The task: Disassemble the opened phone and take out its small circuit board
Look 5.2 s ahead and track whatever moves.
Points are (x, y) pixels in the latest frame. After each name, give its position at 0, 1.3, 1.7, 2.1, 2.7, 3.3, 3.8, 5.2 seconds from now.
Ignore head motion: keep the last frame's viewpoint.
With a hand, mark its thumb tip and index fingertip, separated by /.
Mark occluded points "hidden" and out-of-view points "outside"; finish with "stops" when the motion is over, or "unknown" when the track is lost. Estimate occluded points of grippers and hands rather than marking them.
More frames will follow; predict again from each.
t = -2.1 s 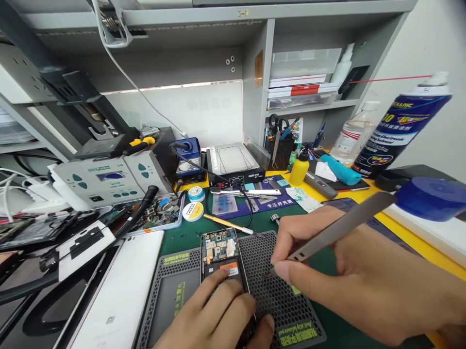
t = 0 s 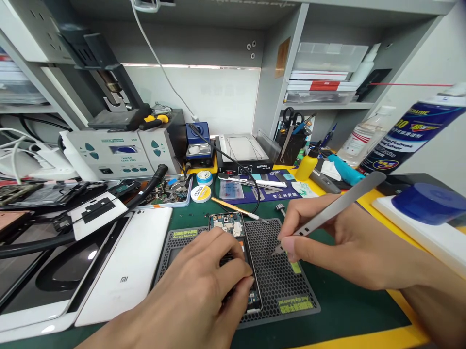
metal tweezers: (328, 214) (317, 238) (318, 241) (319, 240) (318, 239) (304, 228) (283, 224) (284, 226)
right hand: (281, 242)/(291, 251) (281, 269)/(284, 286) (281, 272)/(285, 287) (282, 274)/(280, 283) (279, 270)/(277, 281) (276, 278)/(279, 264) (262, 256)/(276, 242) (263, 258)/(276, 245)

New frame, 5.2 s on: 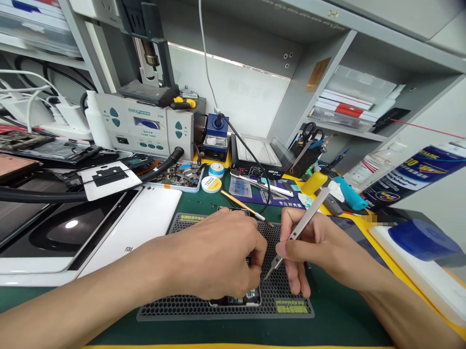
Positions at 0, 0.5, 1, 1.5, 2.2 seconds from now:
metal tweezers: (299, 230) (297, 231) (298, 231) (302, 230) (307, 227)
left hand: (254, 268)/(253, 280) (256, 271)/(252, 282) (257, 270)/(252, 280) (257, 270)/(253, 277) (260, 258)/(257, 267)

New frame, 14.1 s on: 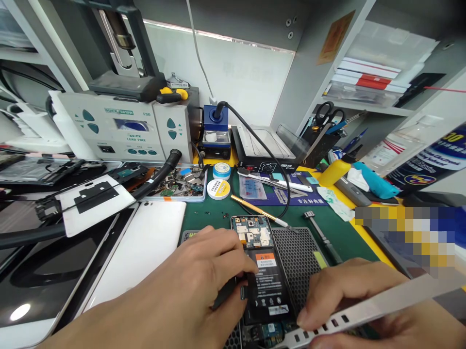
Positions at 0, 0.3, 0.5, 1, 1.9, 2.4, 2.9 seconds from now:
metal tweezers: (371, 308) (332, 300) (330, 295) (320, 282) (331, 285) (362, 309) (411, 333)
right hand: outside/(304, 339) (303, 333)/(301, 314) (302, 329)/(300, 311) (298, 305)/(298, 298) (302, 324)/(306, 302) (305, 344)/(311, 330) outside

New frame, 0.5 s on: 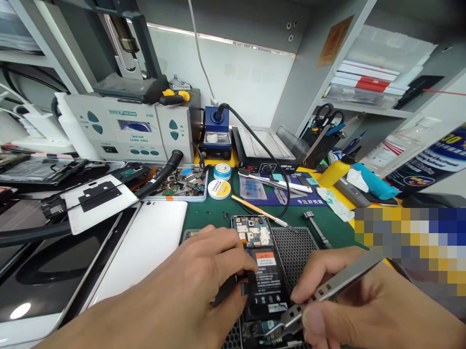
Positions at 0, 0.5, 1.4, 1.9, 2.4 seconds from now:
metal tweezers: (328, 292) (318, 280) (328, 282) (358, 306) (404, 327)
left hand: (243, 280)/(258, 297) (245, 279)/(268, 294) (243, 279)/(263, 293) stops
right hand: (300, 325)/(299, 308) (296, 302)/(297, 296) (300, 319)/(305, 299) (304, 340)/(309, 326) outside/(323, 347)

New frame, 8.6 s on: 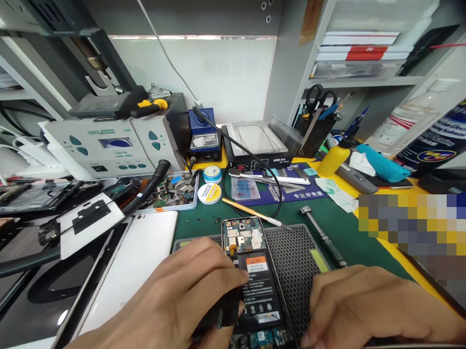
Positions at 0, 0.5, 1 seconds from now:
left hand: (226, 299)/(248, 281) (219, 305)/(255, 282) (223, 288)/(253, 285)

